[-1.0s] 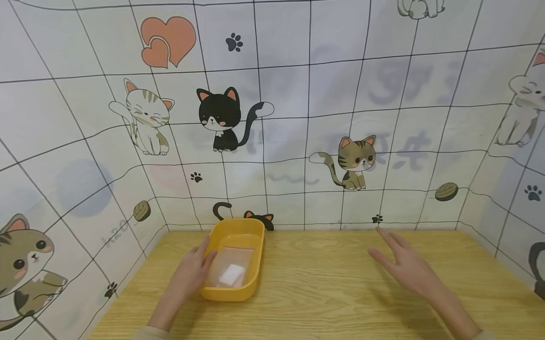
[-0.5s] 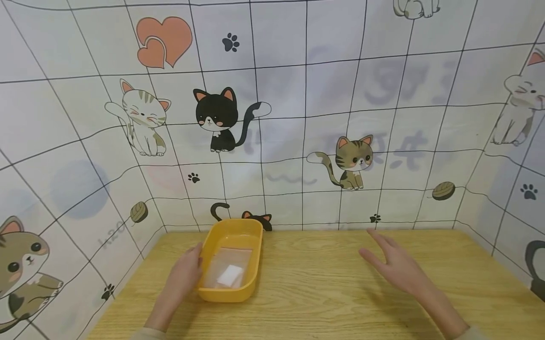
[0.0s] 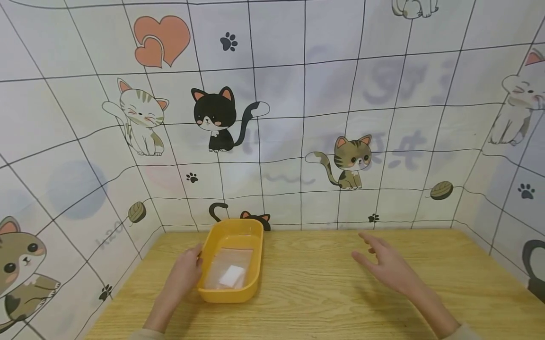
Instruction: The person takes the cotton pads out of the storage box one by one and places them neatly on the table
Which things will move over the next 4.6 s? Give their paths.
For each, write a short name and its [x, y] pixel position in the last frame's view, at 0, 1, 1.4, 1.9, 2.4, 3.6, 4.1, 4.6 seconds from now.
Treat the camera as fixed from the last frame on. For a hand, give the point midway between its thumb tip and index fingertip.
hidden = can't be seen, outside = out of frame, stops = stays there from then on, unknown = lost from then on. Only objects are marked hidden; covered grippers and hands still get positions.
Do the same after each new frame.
yellow plastic storage box: [232, 261] [241, 262] [247, 263] [254, 264] [257, 264] [263, 264] stops
left hand: [206, 258] [216, 262] [221, 263] [230, 263] [234, 263] [240, 264] stops
right hand: [360, 242] [343, 240] [332, 239] [322, 239] [311, 240] [292, 244] [283, 249] [274, 258]

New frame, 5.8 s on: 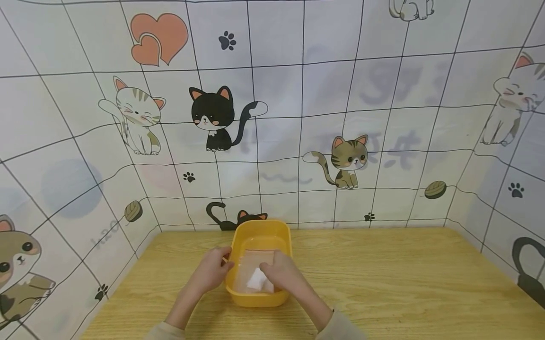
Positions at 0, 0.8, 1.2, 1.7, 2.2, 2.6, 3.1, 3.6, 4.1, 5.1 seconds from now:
cotton pad in clear zip bag: [255, 272] [254, 271] [252, 269] [250, 269] [251, 267] [251, 266] [253, 271] [255, 266] [255, 261] [270, 248]
right hand: [270, 260] [271, 260] [270, 266] [264, 260] [264, 259] [263, 258] [263, 258] [267, 253] [269, 247] [286, 235]

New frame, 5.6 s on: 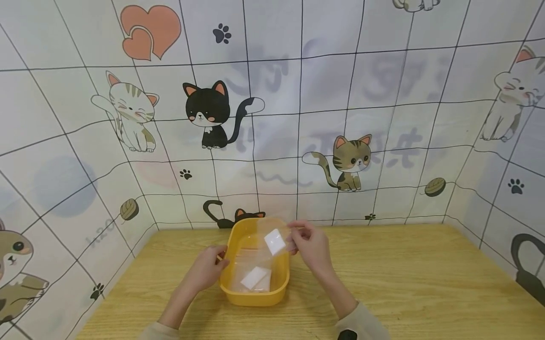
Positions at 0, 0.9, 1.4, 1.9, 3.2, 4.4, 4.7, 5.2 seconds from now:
cotton pad in clear zip bag: [273, 239] [288, 234] [295, 233] [304, 234] [311, 246] [309, 250] [309, 251] [304, 258]
right hand: [294, 228] [308, 225] [316, 224] [324, 227] [327, 242] [331, 249] stops

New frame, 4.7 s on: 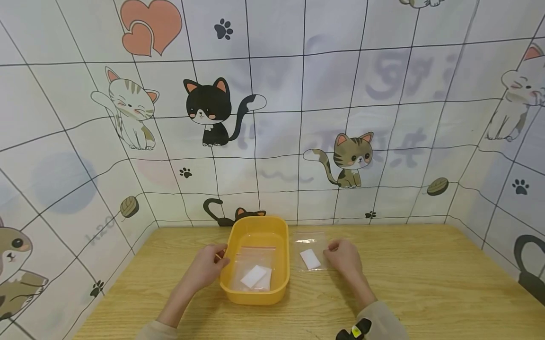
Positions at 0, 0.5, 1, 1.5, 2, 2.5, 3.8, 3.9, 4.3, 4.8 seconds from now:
right hand: [332, 252] [334, 250] [330, 243] [322, 238] [311, 235] [300, 237] [274, 251] [272, 252] [266, 256] [264, 255]

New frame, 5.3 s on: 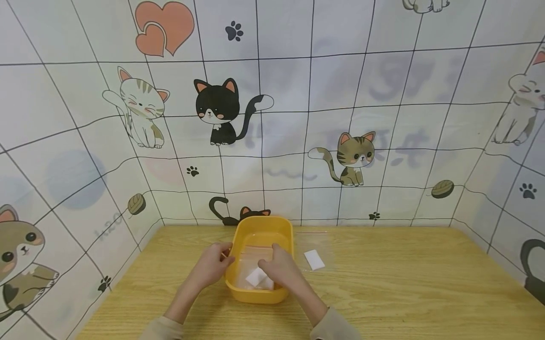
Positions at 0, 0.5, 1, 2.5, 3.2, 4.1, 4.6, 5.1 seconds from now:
cotton pad in clear zip bag: [256, 269] [256, 268] [254, 267] [253, 264] [257, 263] [271, 259] [278, 255] [285, 251]
right hand: [271, 253] [275, 250] [271, 253] [262, 254] [266, 248] [276, 242] [281, 235] [290, 229]

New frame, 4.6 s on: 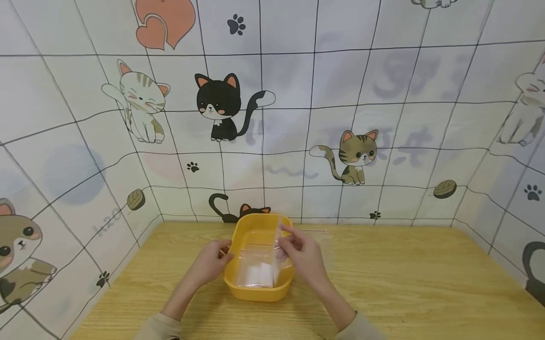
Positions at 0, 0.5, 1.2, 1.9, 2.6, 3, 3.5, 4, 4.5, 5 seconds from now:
cotton pad in clear zip bag: [278, 253] [285, 249] [304, 243] [325, 238] [341, 240] [344, 244] [348, 247] [352, 249] [357, 249] [356, 252]
right hand: [282, 234] [291, 227] [312, 219] [335, 216] [348, 219] [352, 222] [355, 225] [359, 228] [367, 235] [373, 240]

